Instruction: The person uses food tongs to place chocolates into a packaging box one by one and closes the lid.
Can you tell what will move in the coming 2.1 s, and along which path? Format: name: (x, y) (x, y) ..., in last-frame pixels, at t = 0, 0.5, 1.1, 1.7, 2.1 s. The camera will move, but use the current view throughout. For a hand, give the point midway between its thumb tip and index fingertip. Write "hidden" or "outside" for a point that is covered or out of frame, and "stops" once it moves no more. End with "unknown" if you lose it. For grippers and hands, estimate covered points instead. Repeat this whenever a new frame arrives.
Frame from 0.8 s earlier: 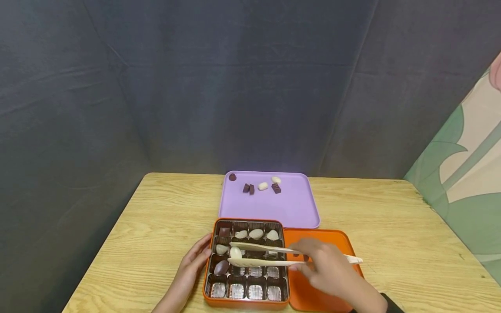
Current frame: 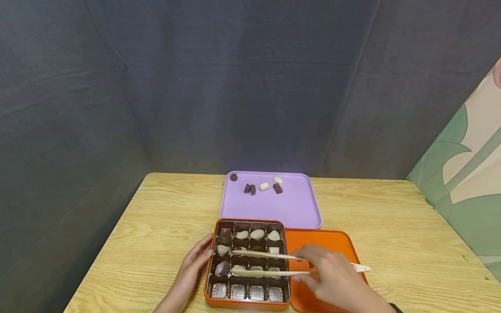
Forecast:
cream food tongs: (291, 265) (290, 260) (289, 235) (283, 199) (279, 194)
right hand: (297, 268) (296, 262) (293, 236) (288, 201) (283, 195)

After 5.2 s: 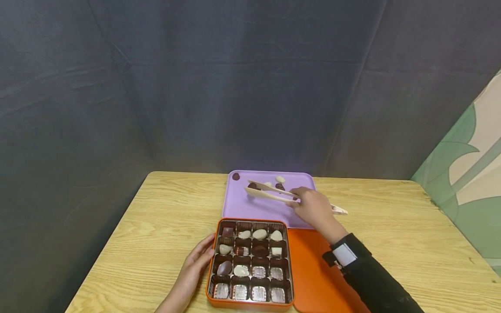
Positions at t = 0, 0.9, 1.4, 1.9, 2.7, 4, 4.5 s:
cream food tongs: (290, 197) (314, 232) (320, 261) (317, 273) (315, 271) (298, 203) (287, 197)
dark oval chocolate: (253, 186) (263, 215) (264, 248) (260, 263) (259, 270) stops
right hand: (293, 200) (317, 233) (323, 263) (321, 275) (317, 274) (300, 204) (290, 197)

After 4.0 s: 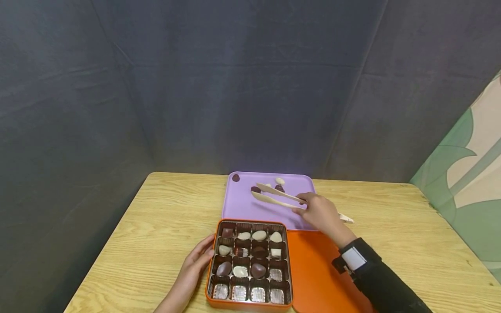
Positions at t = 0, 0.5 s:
cream food tongs: (297, 204) (287, 199)
right hand: (300, 205) (289, 199)

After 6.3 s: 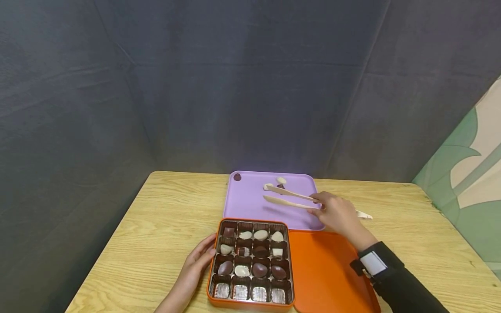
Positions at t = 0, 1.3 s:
cream food tongs: (312, 203) (301, 193)
right hand: (315, 205) (303, 195)

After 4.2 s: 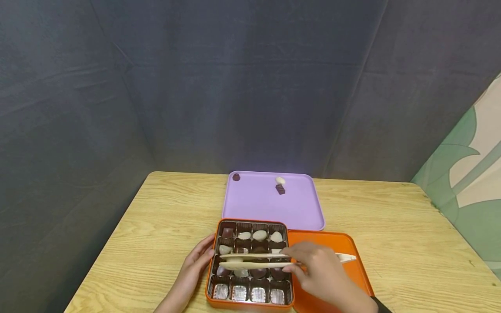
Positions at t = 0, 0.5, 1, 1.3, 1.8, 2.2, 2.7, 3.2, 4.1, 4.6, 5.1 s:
cream food tongs: (282, 260) (268, 275) (268, 275) (276, 263) (297, 233) (308, 214) (315, 204) (312, 203) (314, 205) (317, 208) (322, 221)
white oval chocolate: (234, 260) (220, 284) (221, 290) stops
dark square chocolate: (280, 189) (280, 189) (280, 189) (280, 189) (280, 189) (280, 189) (280, 189) (280, 189) (279, 189) (278, 190) (274, 202)
right hand: (288, 261) (272, 274) (273, 274) (281, 262) (300, 234) (311, 215) (318, 204) (316, 204) (317, 204) (321, 207) (325, 220)

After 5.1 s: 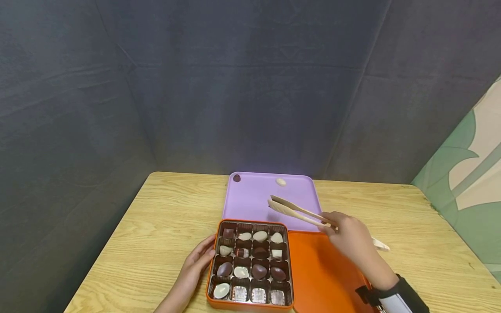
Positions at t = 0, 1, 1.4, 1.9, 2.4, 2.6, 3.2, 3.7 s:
cream food tongs: (323, 223) (301, 273) (296, 284) (296, 281) (300, 258) (304, 242) (310, 204) (311, 197)
dark square chocolate: (275, 203) (249, 265) (242, 284) (240, 292) stops
right hand: (325, 222) (305, 274) (302, 286) (300, 282) (304, 260) (307, 243) (317, 208) (317, 199)

